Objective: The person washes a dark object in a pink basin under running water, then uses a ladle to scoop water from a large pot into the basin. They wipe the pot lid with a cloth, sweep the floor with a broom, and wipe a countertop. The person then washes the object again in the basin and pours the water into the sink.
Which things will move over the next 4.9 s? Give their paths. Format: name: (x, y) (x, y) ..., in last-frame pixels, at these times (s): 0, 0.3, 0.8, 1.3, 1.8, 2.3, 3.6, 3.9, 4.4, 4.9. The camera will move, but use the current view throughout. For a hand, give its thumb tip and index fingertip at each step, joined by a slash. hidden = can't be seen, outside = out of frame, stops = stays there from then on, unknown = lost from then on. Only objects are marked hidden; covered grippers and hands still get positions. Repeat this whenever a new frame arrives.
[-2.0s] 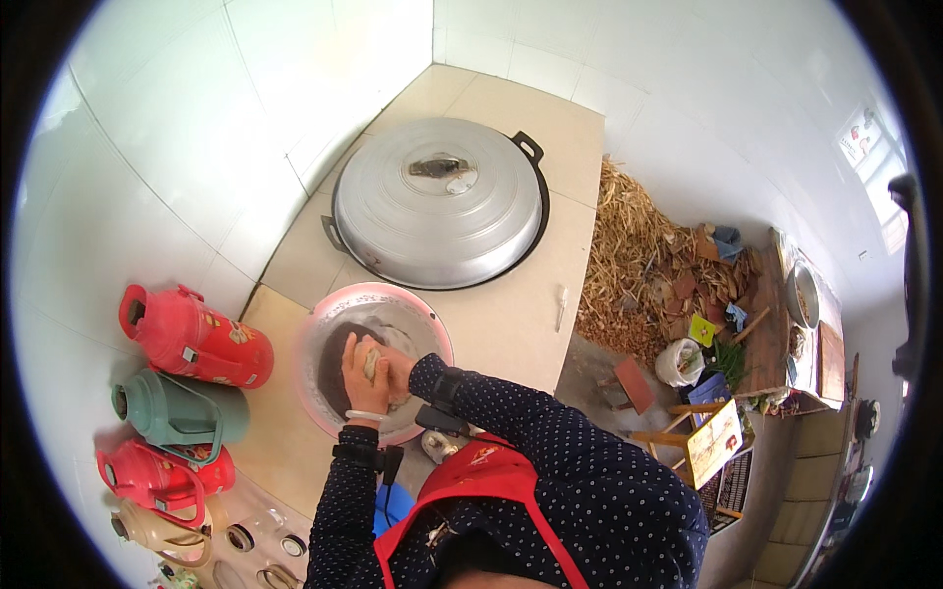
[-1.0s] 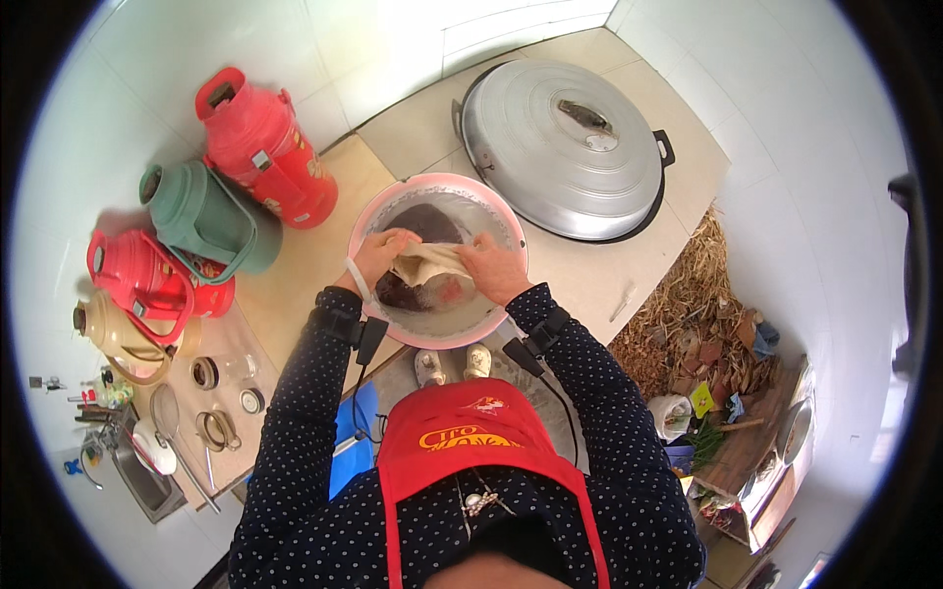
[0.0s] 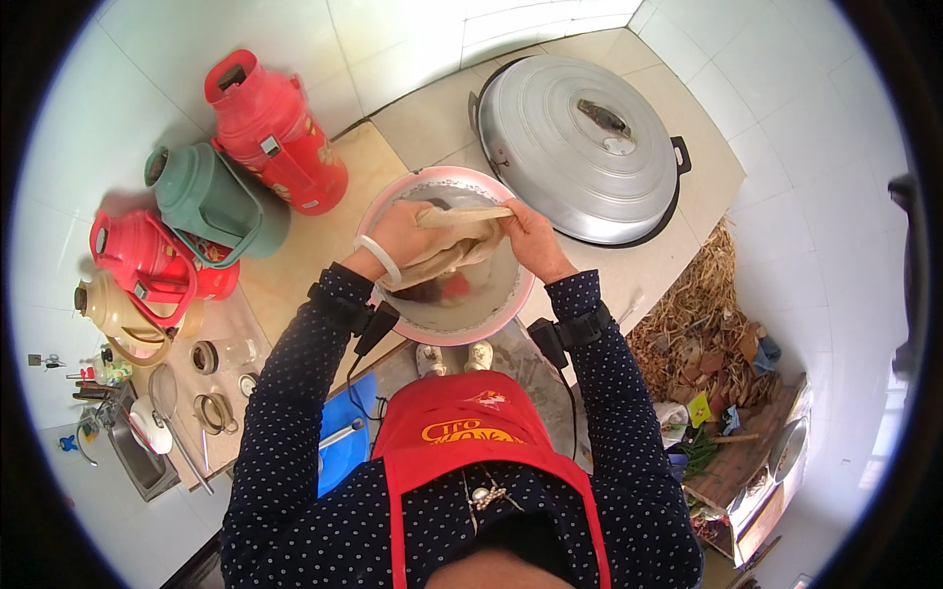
beige cloth: (454, 241) (448, 242) (450, 274) (448, 277) (461, 251) (465, 244) (476, 255) (456, 244) (419, 251) (419, 256)
left hand: (450, 238)/(444, 223) (447, 209)/(452, 187) (425, 289)/(433, 252) (423, 290)/(423, 263) (459, 203)/(472, 211) (472, 240)/(464, 226) (473, 278)/(466, 244) (440, 250)/(449, 218) (400, 243)/(434, 237) (420, 215)/(445, 220)
right hand: (502, 213)/(496, 210) (499, 204)/(493, 214) (473, 272)/(470, 241) (472, 282)/(463, 265) (483, 221)/(462, 226) (480, 222)/(451, 226) (475, 256)/(464, 240) (480, 245)/(472, 242) (439, 237)/(424, 238) (434, 235)/(406, 239)

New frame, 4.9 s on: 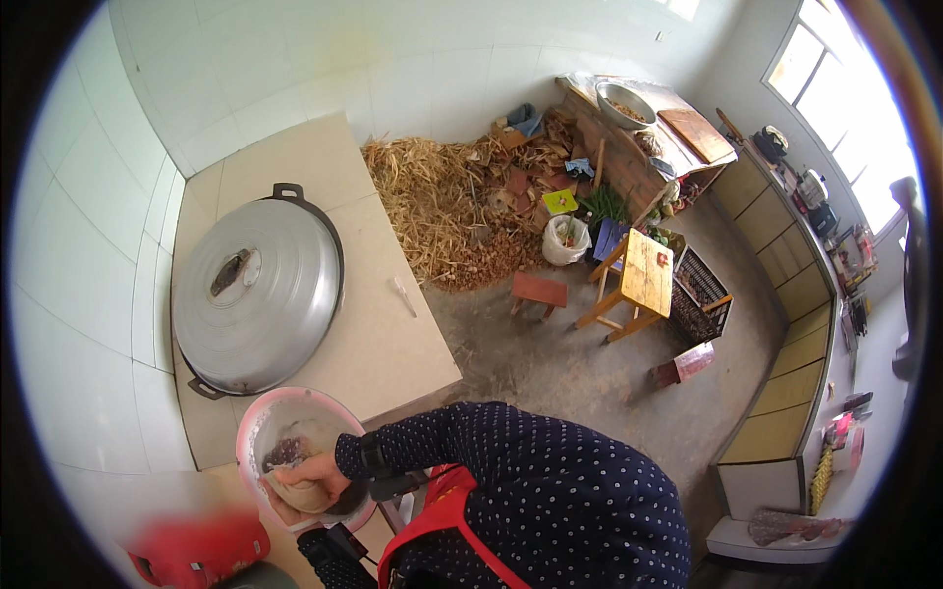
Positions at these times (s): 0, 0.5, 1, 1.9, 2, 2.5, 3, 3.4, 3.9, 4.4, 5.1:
beige cloth: (299, 490) (297, 479) (299, 483) (311, 492) (314, 493) (324, 488) (313, 488) (294, 507) (516, 315) (646, 216) (640, 245)
left hand: (266, 479)/(277, 458) (289, 465)/(288, 466) (268, 481)/(282, 465) (275, 467)/(274, 452) (282, 469)/(286, 458) (291, 475)/(298, 469) (289, 481)/(288, 476) (269, 493)/(286, 492) (502, 302)/(505, 303) (630, 215)/(630, 222) (631, 231)/(630, 232)
right hand: (279, 478)/(283, 496) (315, 505)/(305, 493) (322, 499)/(316, 487) (305, 503)/(313, 506) (315, 511)/(319, 508) (337, 518)/(320, 479) (332, 509)/(319, 480) (306, 504)/(304, 493) (538, 322)/(512, 323) (662, 202)/(654, 197) (687, 190)/(682, 189)

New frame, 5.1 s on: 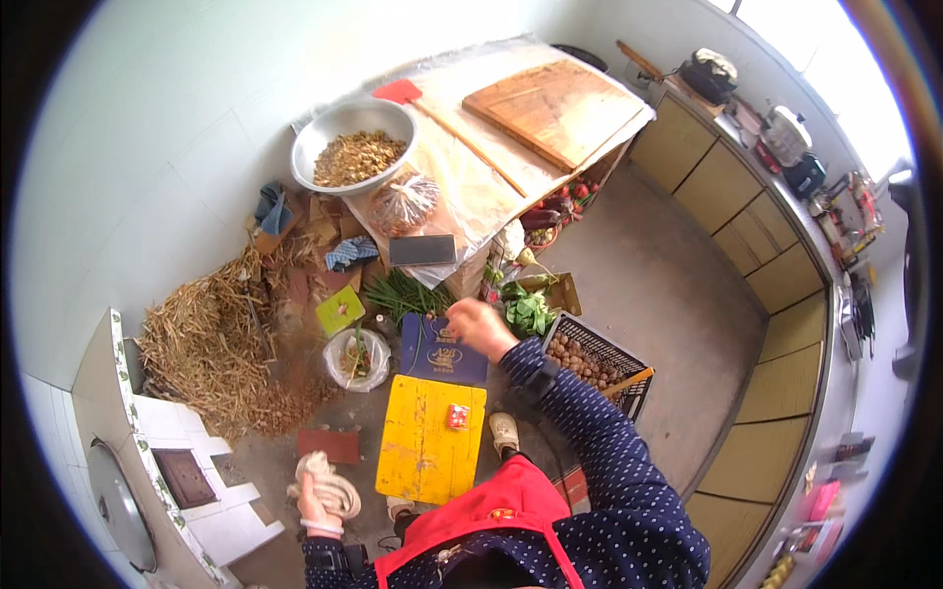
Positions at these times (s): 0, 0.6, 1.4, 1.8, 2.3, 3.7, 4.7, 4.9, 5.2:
beige cloth: (327, 487) outside outside outside outside outside outside outside (320, 543)
red fly swatter with wooden handle: (454, 135) (459, 135) (507, 133) (535, 66) (180, 588) (148, 468) (240, 544) outside (440, 587)
left hand: (303, 474)/(315, 464) outside outside outside outside outside outside (298, 565)/(302, 561) (326, 551)/(325, 537)
right hand: (455, 319)/(448, 316) (524, 203)/(521, 187) (533, 165)/(536, 171) (541, 194)/(531, 190) outside (237, 505)/(222, 489) (367, 585)/(353, 573) outside outside

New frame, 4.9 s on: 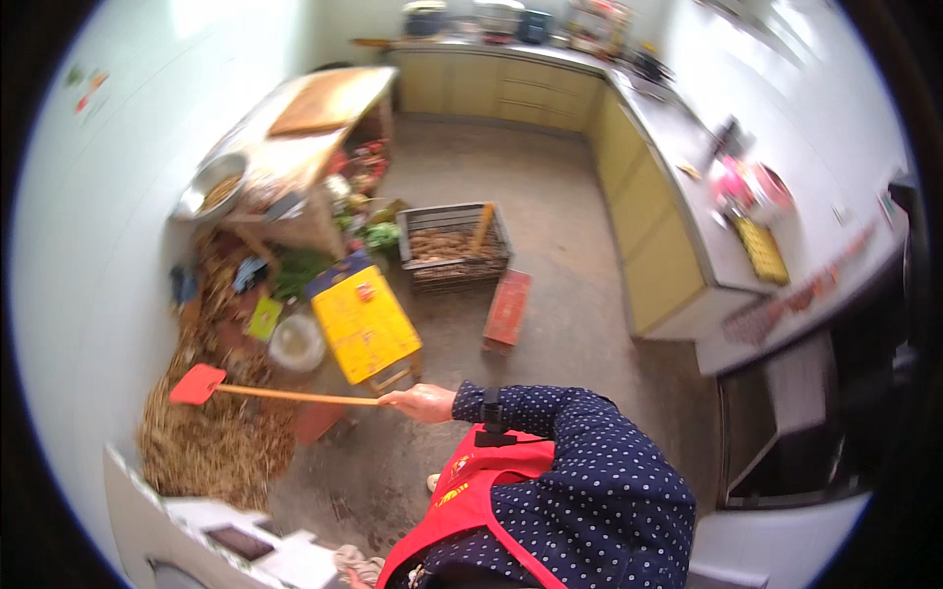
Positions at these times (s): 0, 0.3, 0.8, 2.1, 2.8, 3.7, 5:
beige cloth: (355, 564) (322, 464) (504, 363) (477, 341) (560, 241) (568, 104) (538, 22)
red fly swatter with wooden handle: (280, 395) (347, 323) (491, 141) (695, 265) (638, 194) (540, 40) outside
left hand: (337, 526)/(342, 525) (328, 465)/(326, 461) (444, 358)/(452, 353) (451, 333)/(455, 335) (545, 223)/(546, 223) (558, 100)/(559, 103) (545, 14)/(546, 15)
right hand: (398, 408)/(382, 400) (452, 372)/(441, 362) (623, 286)/(624, 268) (688, 306)/(684, 303) (669, 263)/(664, 265) (578, 103)/(573, 102) (552, 18)/(552, 19)

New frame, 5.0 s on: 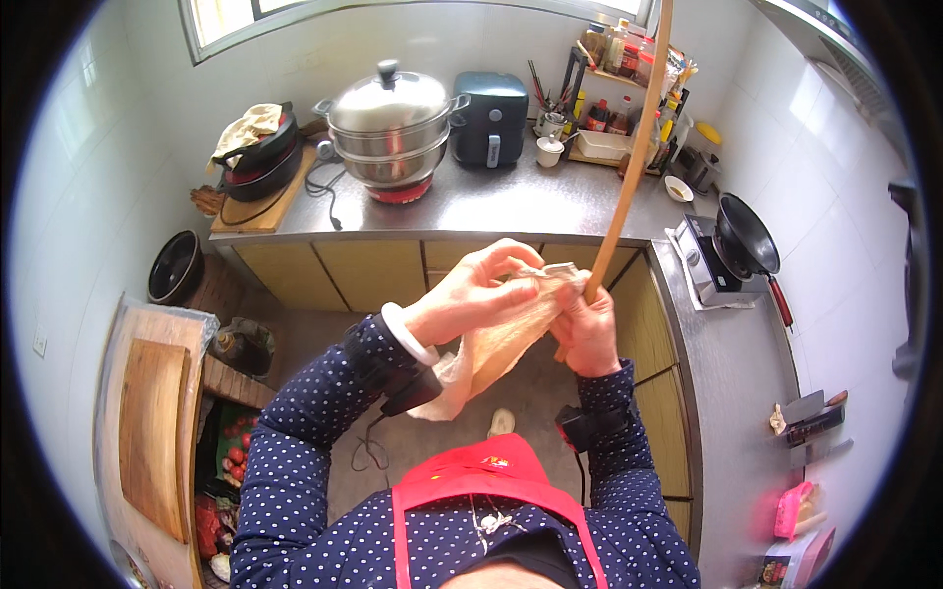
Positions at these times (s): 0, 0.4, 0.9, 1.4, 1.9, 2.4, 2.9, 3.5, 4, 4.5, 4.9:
beige cloth: (498, 336) (558, 250) (566, 151) (569, 143) (500, 89) (478, 146) (476, 138) (468, 140) (480, 141) (481, 109) (482, 111)
red fly swatter with wooden handle: (648, 110) (709, 77) (702, 52) (629, 16) (637, 23) (647, 61) (662, 67) (675, 73) (677, 81) (687, 87) (682, 75)
left hand: (532, 295)/(537, 277) (462, 235)/(455, 237) (485, 82)/(488, 86) (577, 102)/(572, 89) (517, 15)/(504, 12) (505, 86)/(502, 79) (487, 92)/(485, 80) (452, 86)/(453, 83) (518, 91)/(518, 85) (547, 122)/(547, 112) (524, 110)/(522, 109)
right hand: (564, 285)/(562, 284) (663, 132)/(666, 138) (685, 88)/(681, 86) (641, 84)/(637, 83) (623, 88)/(619, 85) (626, 127)/(621, 125) (639, 143)/(636, 139) (651, 154)/(647, 150) (648, 152)/(644, 150) (651, 165)/(647, 162) (634, 186)/(630, 181)

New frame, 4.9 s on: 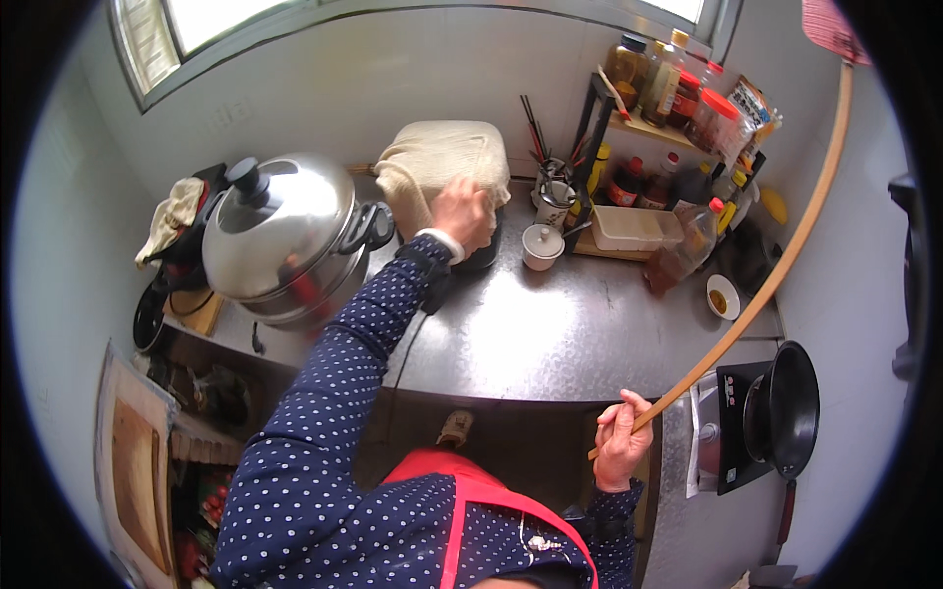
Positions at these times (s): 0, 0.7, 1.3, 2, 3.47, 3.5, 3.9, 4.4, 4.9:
beige cloth: (442, 172) (457, 184) (475, 188) (481, 157) stops
red fly swatter with wooden handle: (807, 221) (753, 213) (715, 188) (140, 248) (99, 327) (99, 327) (99, 327) hidden hidden
cream cloth: (171, 218) (171, 218) (171, 218) (171, 218) (165, 206) (164, 204) (148, 186) (137, 154) (176, 135)
left hand: (482, 199)/(481, 196) (434, 279)/(421, 266) (520, 270)/(507, 262) (193, 447)/(210, 450) (162, 249)/(161, 236) (161, 245)/(162, 236) (146, 180)/(143, 172) (98, 161)/(98, 146) (134, 99)/(139, 92)
right hand: (627, 406)/(624, 394) (548, 445)/(546, 433) (504, 456)/(502, 443) (185, 438)/(177, 425) (165, 237)/(166, 227) (165, 234)/(166, 227) (135, 156)/(140, 159) (104, 105)/(117, 97) (172, 59)/(180, 51)

